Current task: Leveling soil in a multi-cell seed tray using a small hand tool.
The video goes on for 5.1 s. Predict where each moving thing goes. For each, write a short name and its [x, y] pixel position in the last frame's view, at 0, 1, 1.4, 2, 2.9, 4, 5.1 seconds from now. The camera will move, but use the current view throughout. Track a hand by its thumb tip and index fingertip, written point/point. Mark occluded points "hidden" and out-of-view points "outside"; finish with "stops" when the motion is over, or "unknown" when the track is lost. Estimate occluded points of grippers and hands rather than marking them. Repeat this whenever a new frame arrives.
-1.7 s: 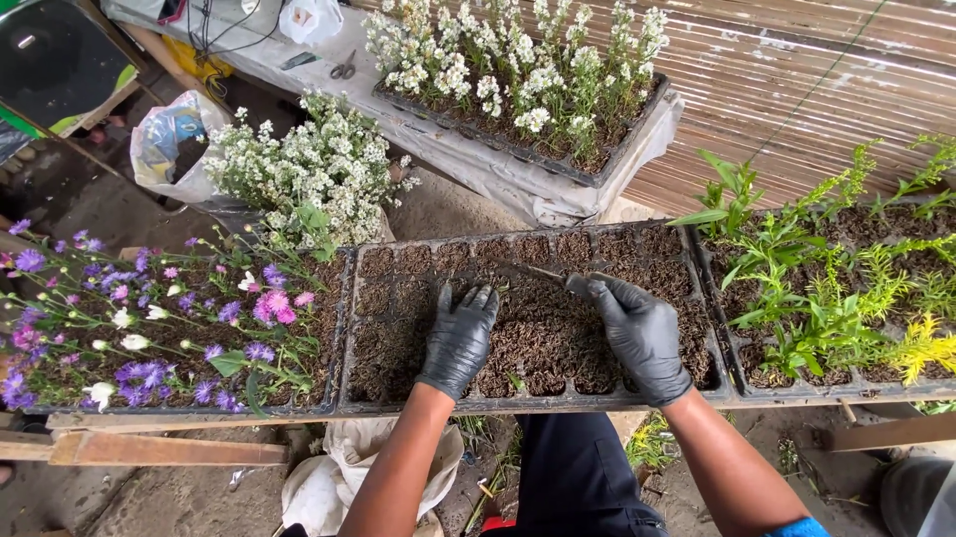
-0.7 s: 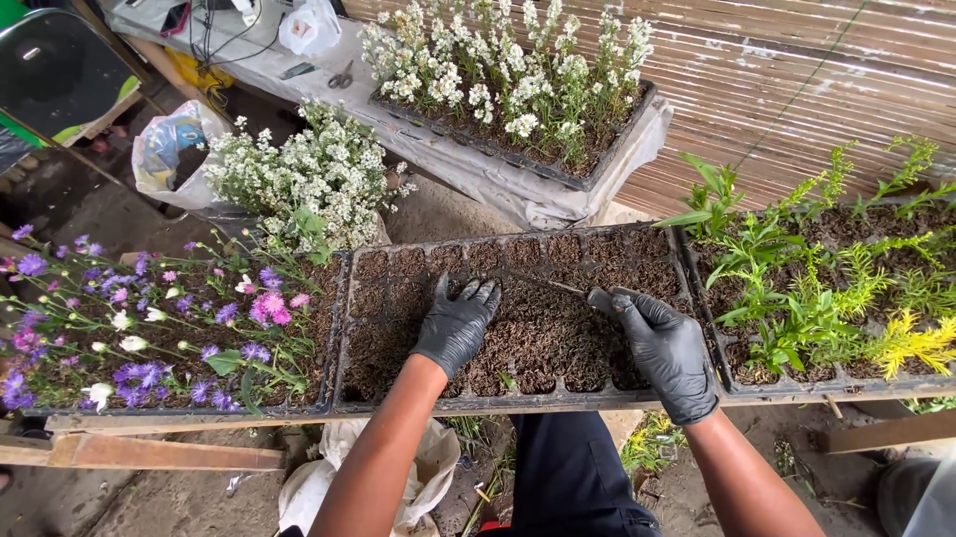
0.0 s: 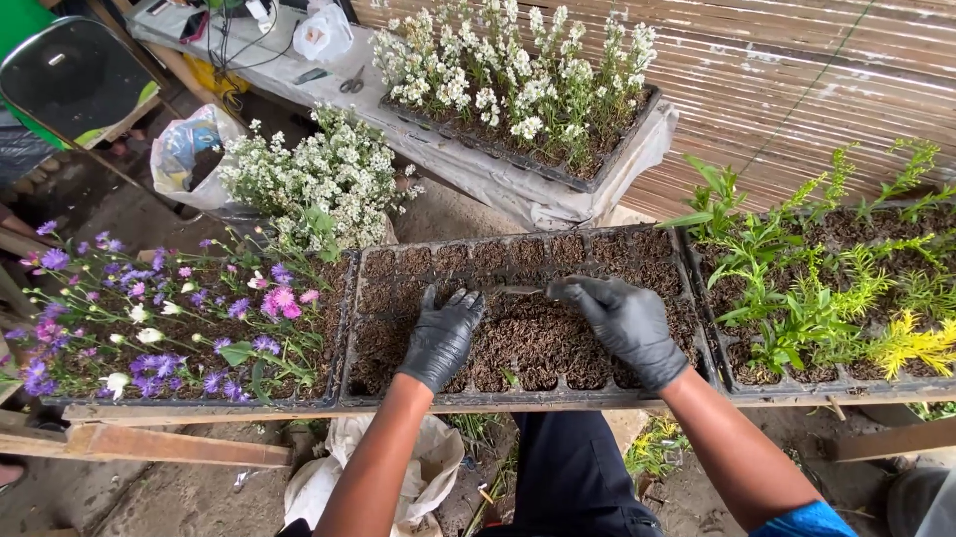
small metal hand trowel: [547, 291] [609, 291] [596, 321] [592, 305] [619, 315] [625, 309] [604, 323]
left hand: [463, 327]/[490, 308] [481, 319]/[505, 295] [488, 329]/[512, 306] [503, 342]/[525, 321] [501, 331]/[516, 313] [521, 321]/[532, 310] [495, 336]/[507, 315]
right hand: [566, 293]/[562, 287] [639, 297]/[641, 291] [624, 322]/[625, 313] [613, 310]/[613, 300] [652, 319]/[650, 311] [657, 315]/[664, 312] [629, 324]/[627, 314]

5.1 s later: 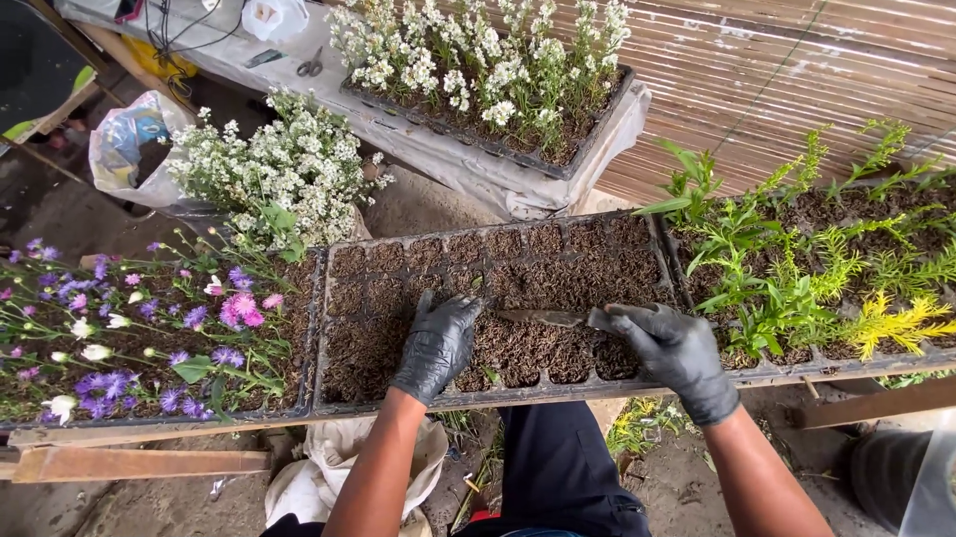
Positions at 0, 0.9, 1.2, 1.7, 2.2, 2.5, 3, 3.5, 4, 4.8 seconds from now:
small metal hand trowel: [581, 318] [559, 294] [593, 303] [564, 291] [567, 301] [580, 296] [585, 299] [577, 298] [603, 307] [615, 303]
left hand: [471, 331]/[483, 309] [471, 342]/[489, 320] [472, 331]/[490, 306] [479, 328]/[496, 300] [477, 320]/[494, 291] [492, 321]/[505, 296] [482, 318]/[502, 280] [478, 323]/[492, 289] [488, 310]/[496, 301] [496, 310]/[520, 279]
right hand: [606, 318]/[604, 308] [590, 300]/[584, 292] [616, 306]/[614, 300] [589, 296]/[587, 291] [600, 308]/[597, 301] [594, 309]/[600, 297] [599, 317]/[604, 297] [588, 306]/[593, 289] [613, 320]/[621, 305] [629, 317]/[640, 304]

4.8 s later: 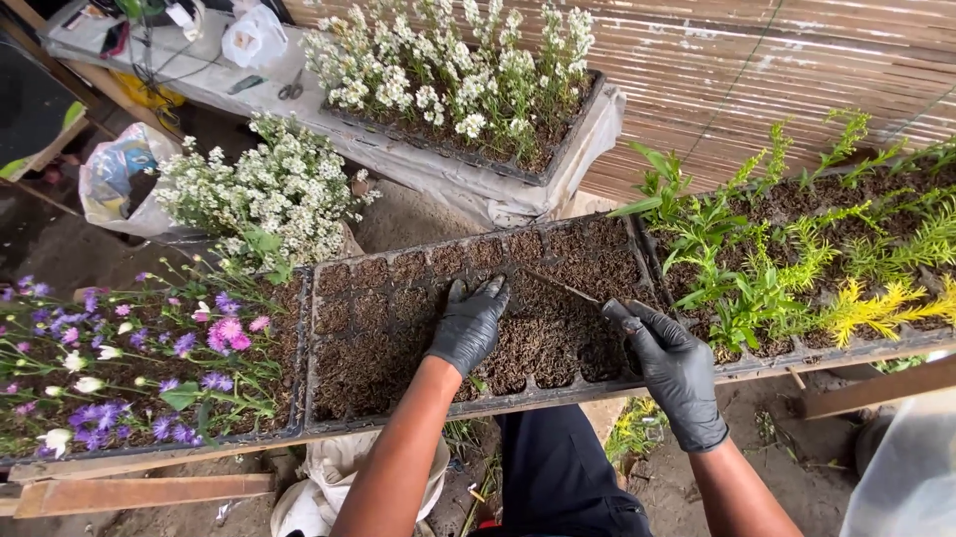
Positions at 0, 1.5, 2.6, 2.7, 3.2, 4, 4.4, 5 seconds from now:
small metal hand trowel: [599, 304] [639, 323] [585, 282] [581, 291] [632, 308] [633, 326] [635, 334] [633, 345]
left hand: [489, 318]/[511, 286] [578, 315]/[547, 266] [568, 335]/[535, 292] [561, 339]/[530, 301] [583, 335]/[544, 284] [523, 310]/[524, 285] [522, 318]/[530, 287] [512, 319]/[521, 287]
right hand: [613, 317]/[624, 304] [660, 355]/[665, 325] [601, 309]/[608, 286] [596, 311]/[602, 288] [645, 331]/[657, 309] [649, 355]/[655, 337] [660, 364]/[661, 346] [666, 371]/[666, 356]

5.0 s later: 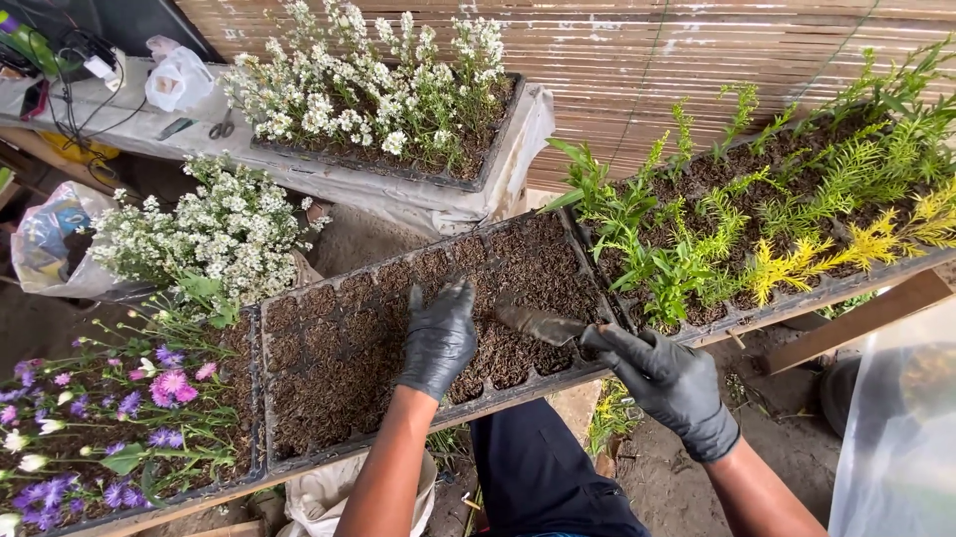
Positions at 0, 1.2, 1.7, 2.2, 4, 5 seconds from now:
small metal hand trowel: [578, 333] [597, 306] [597, 329] [614, 325] [617, 320] [610, 327]
left hand: [468, 324]/[472, 291] [485, 318]/[499, 270] [488, 305]/[513, 277] [503, 290]/[492, 294] [487, 322]/[510, 295] [514, 294]/[538, 267]
right hand: [611, 353]/[609, 339] [619, 330]/[619, 311] [629, 354]/[630, 329] [643, 348]/[645, 330] [638, 347]/[642, 325] [635, 351]/[642, 334]

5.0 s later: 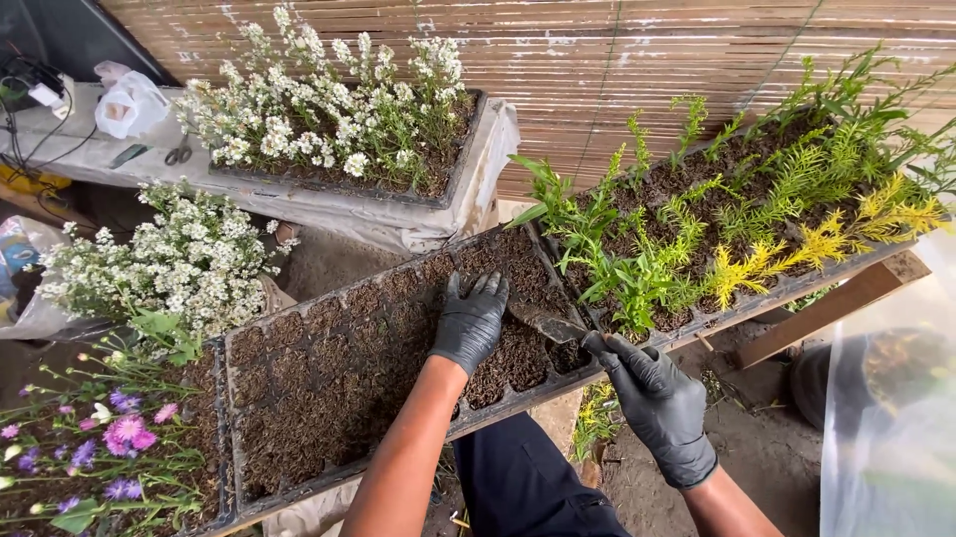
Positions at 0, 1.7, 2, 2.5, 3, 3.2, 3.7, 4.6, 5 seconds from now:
small metal hand trowel: [580, 336] [592, 360] [572, 339] [575, 326] [592, 332] [578, 313] [590, 330] [591, 325] [569, 307]
left hand: [486, 306]/[508, 278] [486, 298]/[510, 270] [471, 298]/[492, 272] [480, 311]/[493, 282] [452, 282]/[483, 275] [474, 275]/[481, 276] [491, 291]/[496, 259] [504, 301]/[517, 266] [505, 285]/[491, 246]
right hand: [605, 359]/[611, 341] [632, 383]/[632, 365] [600, 356]/[593, 341] [603, 349]/[603, 327] [619, 358]/[619, 337] [610, 342]/[606, 323] [620, 356]/[617, 337] [620, 354]/[619, 333] [599, 335]/[589, 314]

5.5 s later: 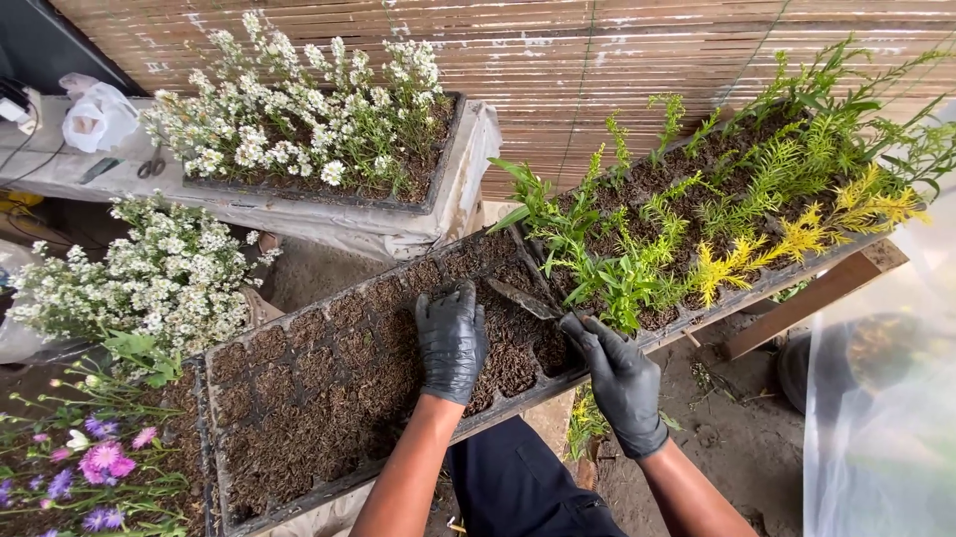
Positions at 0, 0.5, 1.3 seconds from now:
small metal hand trowel: [557, 316] [589, 332] [612, 347]
left hand: [476, 312]/[472, 288] [544, 325]/[519, 308] [553, 312]/[517, 264]
right hand: [581, 340]/[579, 321] [622, 359]/[619, 338] [651, 373]/[648, 352]

